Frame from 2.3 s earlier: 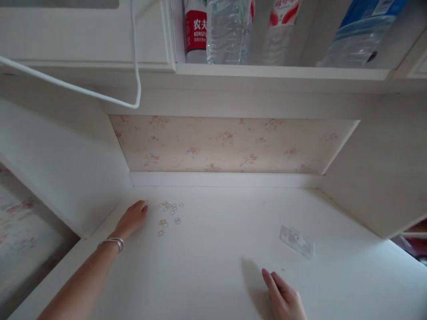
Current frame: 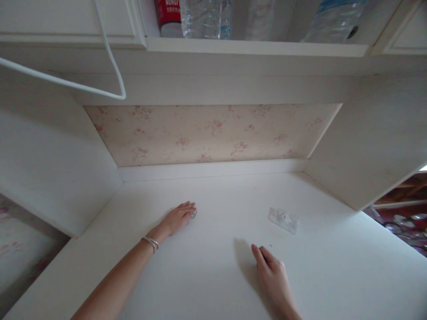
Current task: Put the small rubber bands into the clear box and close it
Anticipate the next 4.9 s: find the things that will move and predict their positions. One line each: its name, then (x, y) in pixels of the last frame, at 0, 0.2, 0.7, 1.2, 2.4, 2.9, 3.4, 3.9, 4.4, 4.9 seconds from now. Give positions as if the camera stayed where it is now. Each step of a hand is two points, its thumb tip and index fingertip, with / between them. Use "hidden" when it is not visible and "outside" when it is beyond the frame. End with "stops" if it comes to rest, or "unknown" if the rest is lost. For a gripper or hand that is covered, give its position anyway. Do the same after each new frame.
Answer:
clear plastic compartment box: (284, 220) (284, 220) (284, 220) (284, 220) (284, 220) (289, 220) (276, 235) (223, 276) (224, 279) (222, 280)
clear plastic lid: (284, 218) (284, 218) (284, 218) (284, 218) (284, 218) (289, 219) (277, 234) (223, 275) (224, 279) (223, 281)
bunch of small colored rubber bands: (192, 214) (187, 225) (198, 226) (200, 226) stops
left hand: (193, 211)/(198, 209) (184, 218)/(190, 220) (186, 206)/(193, 200) (185, 249)/(187, 226) (194, 219)/(195, 214) (208, 258)/(205, 273) (217, 274)/(214, 279) (224, 305)/(216, 253) (223, 305)/(218, 259) (226, 307)/(220, 263)
right hand: (252, 248)/(259, 266) (252, 250)/(260, 268) (253, 253)/(260, 272) (252, 251)/(259, 270) (251, 250)/(258, 269) (282, 225)/(289, 208) (269, 240)/(270, 222) (227, 294)/(224, 262) (228, 305)/(221, 272) (230, 303)/(221, 275)

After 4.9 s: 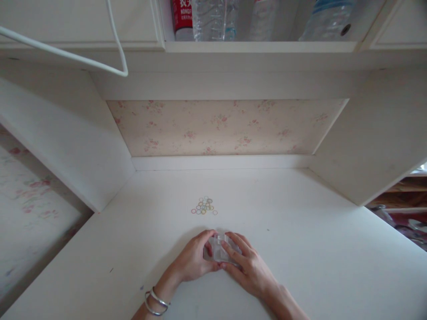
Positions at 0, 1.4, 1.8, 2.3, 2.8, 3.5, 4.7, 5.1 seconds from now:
clear plastic lid: (221, 246) (275, 214) (284, 218) (284, 221) (285, 222) stops
left hand: (222, 267)/(220, 236) (221, 265)/(217, 232) (221, 263)/(216, 231) (220, 261)/(215, 230) (221, 261)/(215, 230) (220, 260)/(215, 229) (219, 262)/(217, 234) (216, 261)/(215, 236)
right hand: (227, 266)/(220, 244) (285, 210)/(281, 216) (291, 213)/(290, 216) (291, 214)/(290, 217) (293, 215)/(292, 216) (239, 257)/(232, 245) (238, 257)/(232, 247) (227, 215)/(224, 217)

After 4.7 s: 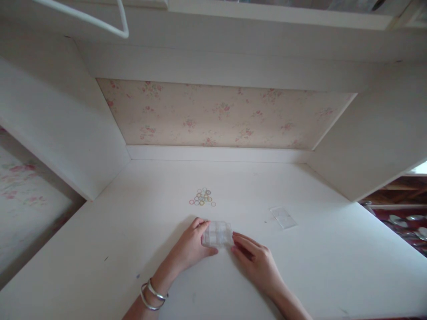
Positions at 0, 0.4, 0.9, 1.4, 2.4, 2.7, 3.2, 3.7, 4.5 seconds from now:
small yellow rubber band: hidden hidden hidden (210, 195) (226, 227) stops
left hand: (218, 253)/(215, 225) (214, 251)/(214, 227) (213, 254)/(212, 225) (217, 257)/(210, 219) (201, 224)/(204, 225) (201, 223)/(205, 225) (203, 205)/(204, 205) (202, 205)/(205, 207) (201, 205)/(201, 207)
right hand: (237, 248)/(231, 238) (226, 206)/(222, 208) (213, 197)/(212, 199) (211, 197)/(211, 199) (229, 224)/(225, 228) (232, 221)/(227, 224) (248, 219)/(243, 221) (246, 219)/(241, 222) (244, 221)/(240, 223)

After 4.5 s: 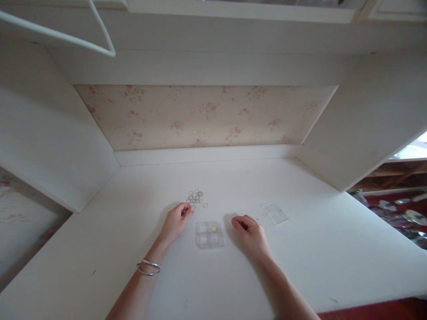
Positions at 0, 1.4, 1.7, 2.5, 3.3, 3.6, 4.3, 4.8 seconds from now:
small yellow rubber band: (193, 209) (199, 211) (210, 220) (215, 229) hidden hidden hidden hidden
small yellow rubber band: hidden hidden hidden hidden hidden hidden (198, 203) (213, 225)
left hand: (192, 208)/(192, 210) (198, 213)/(199, 210) (210, 220)/(209, 218) (182, 209)/(182, 208) (186, 216)/(189, 218) stops
right hand: (235, 220)/(232, 223) (235, 221)/(231, 223) (235, 220)/(231, 223) (235, 220)/(231, 224) (201, 206)/(200, 211) (196, 208)/(197, 210) (205, 208)/(199, 205) (218, 223)/(215, 227)

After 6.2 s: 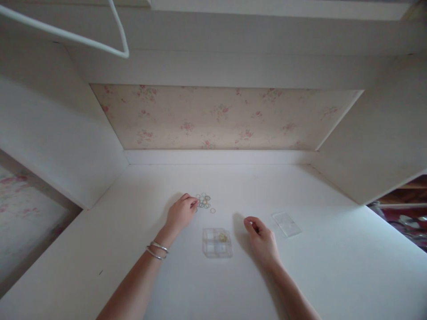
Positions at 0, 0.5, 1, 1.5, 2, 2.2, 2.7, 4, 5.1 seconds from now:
small yellow rubber band: hidden hidden (199, 207) (224, 236) hidden hidden hidden hidden hidden
small yellow rubber band: hidden hidden hidden hidden hidden hidden (204, 203) (220, 208) hidden
left hand: (196, 203)/(198, 204) (199, 203)/(199, 205) (199, 208)/(201, 209) (221, 237)/(226, 239) (188, 221)/(191, 221) stops
right hand: (246, 221)/(244, 223) (247, 221)/(244, 223) (247, 221)/(243, 223) (247, 222)/(244, 224) (242, 223)/(239, 224) (229, 215)/(226, 217) (205, 202)/(206, 208) (222, 205)/(219, 208) (247, 225)/(243, 225)

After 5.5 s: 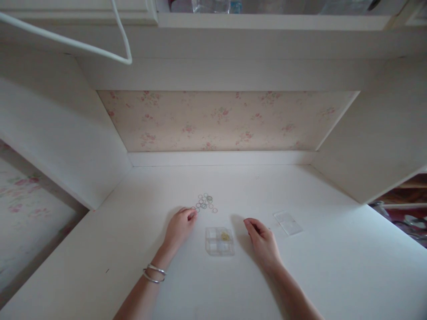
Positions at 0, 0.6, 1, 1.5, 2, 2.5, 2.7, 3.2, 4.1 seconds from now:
small blue rubber band: hidden (198, 213) (205, 222) (217, 236) stops
small blue rubber band: hidden hidden hidden hidden (204, 206) (204, 206) (204, 207) (212, 209) (218, 234)
left hand: (196, 215)/(198, 214) (197, 215)/(198, 216) (203, 221)/(204, 222) (214, 233)/(217, 238) (199, 227)/(201, 229) stops
right hand: (247, 222)/(243, 224) (246, 223)/(242, 225) (247, 223)/(242, 225) (247, 222)/(242, 225) (238, 219)/(235, 222) (207, 206)/(206, 207) (206, 207)/(208, 211) (214, 209)/(215, 212) (224, 233)/(220, 240)

